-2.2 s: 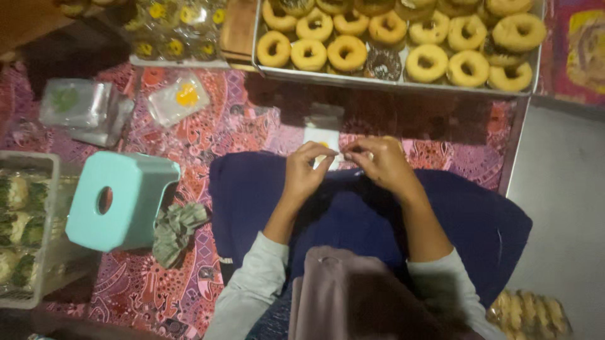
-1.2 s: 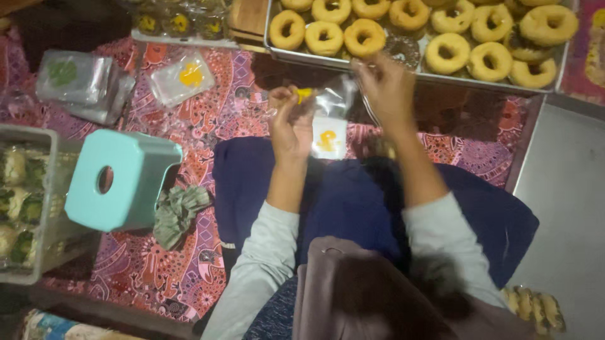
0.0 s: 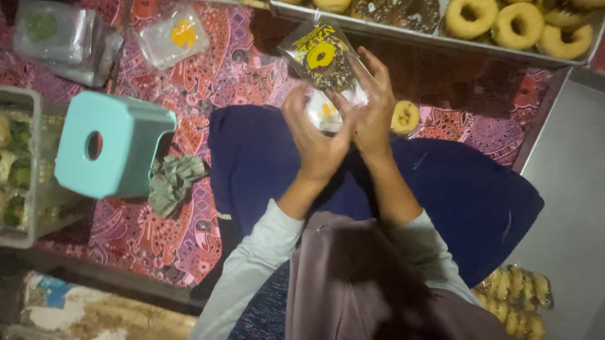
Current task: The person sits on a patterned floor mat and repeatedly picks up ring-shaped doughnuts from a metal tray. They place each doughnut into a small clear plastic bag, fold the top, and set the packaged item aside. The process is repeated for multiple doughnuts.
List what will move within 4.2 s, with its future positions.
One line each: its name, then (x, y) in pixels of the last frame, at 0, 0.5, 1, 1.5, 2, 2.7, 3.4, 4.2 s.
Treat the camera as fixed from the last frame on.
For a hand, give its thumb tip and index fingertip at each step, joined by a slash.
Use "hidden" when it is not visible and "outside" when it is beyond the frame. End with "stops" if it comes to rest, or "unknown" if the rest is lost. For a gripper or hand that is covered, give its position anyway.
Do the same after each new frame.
ring doughnut with chocolate sprinkles: (329, 64) (303, 151) (297, 162) (293, 171) (278, 146) (326, 117) (293, 160) (283, 147)
clear plastic bag with yellow logo: (321, 57) (298, 148) (294, 157) (291, 164) (276, 145) (325, 116) (289, 155) (282, 141)
left hand: (354, 116)/(314, 92) (277, 152)/(280, 147) (272, 157)/(272, 150) (263, 156)/(256, 145) (254, 155)/(259, 162) (312, 110)/(304, 92) (278, 145)/(274, 132) (250, 146)/(255, 146)
right hand: (339, 92)/(351, 53) (299, 153)/(302, 139) (276, 159)/(267, 142) (297, 170)/(292, 154) (302, 137)/(305, 142) (345, 133)/(355, 120) (297, 165)/(294, 145) (303, 133)/(303, 140)

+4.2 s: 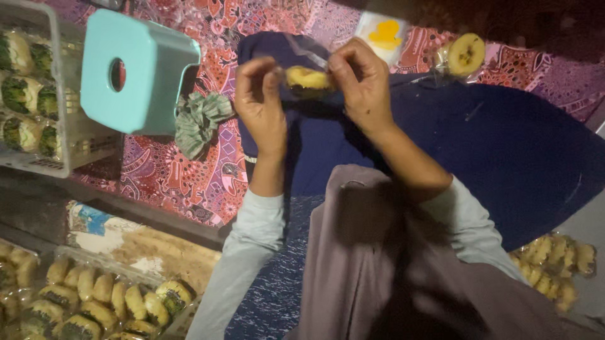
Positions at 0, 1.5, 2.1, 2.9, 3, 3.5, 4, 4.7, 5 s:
ring doughnut with chocolate sprinkles: (308, 81) (331, 79) (475, 50) (522, 79) (577, 148) (572, 257) (584, 224) stops
clear plastic bag with yellow logo: (307, 74) (331, 77) (475, 47) (524, 77) (579, 145) (572, 257) (584, 224) stops
doughnut wrapped in clear plastic: (464, 55) (464, 55) (480, 45) (559, 53) outside (565, 246) (568, 220) stops
clear plastic bag with yellow logo: hidden (391, 29) (391, 29) (391, 29) (391, 29) (391, 29) (391, 29) (383, 24) (427, 21)
left hand: (270, 78)/(275, 79) (314, 87)/(314, 90) (466, 40)/(450, 43) (531, 41)/(521, 26) (578, 125)/(573, 90) (469, 107)/(472, 96) (397, 51)/(397, 39) (386, 7)/(384, 1) (427, 19)/(435, 9)
right hand: (334, 64)/(333, 74) (357, 82)/(361, 70) (479, 40)/(486, 41) (510, 85)/(557, 63) (542, 143)/outside (558, 259)/(593, 264) (552, 244)/(573, 251) outside outside

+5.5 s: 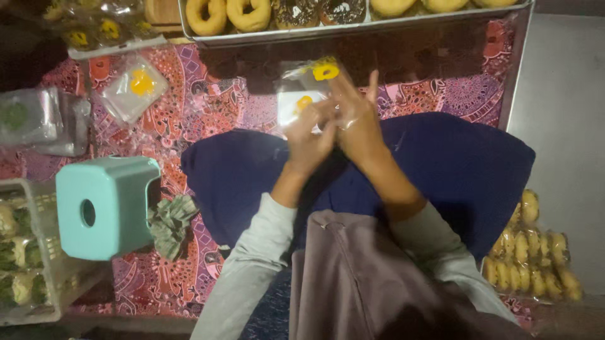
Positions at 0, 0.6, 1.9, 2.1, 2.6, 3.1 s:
yellow ring doughnut with chocolate sprinkles: (394, 5) (393, 2) (217, 208) (218, 230) (218, 218) (246, 214)
clear plastic bag with yellow logo: (329, 87) (279, 72) (239, 182) (240, 204) (243, 192) (260, 198)
left hand: (329, 114)/(329, 108) (235, 62)/(248, 53) (219, 186)/(227, 180) (219, 195)/(227, 189) (220, 202)/(220, 195) (231, 195)/(238, 189)
right hand: (332, 106)/(327, 81) (380, 6)/outside (243, 175)/(241, 166) (235, 210)/(237, 205) (263, 152)/(255, 140) (259, 184)/(253, 184)

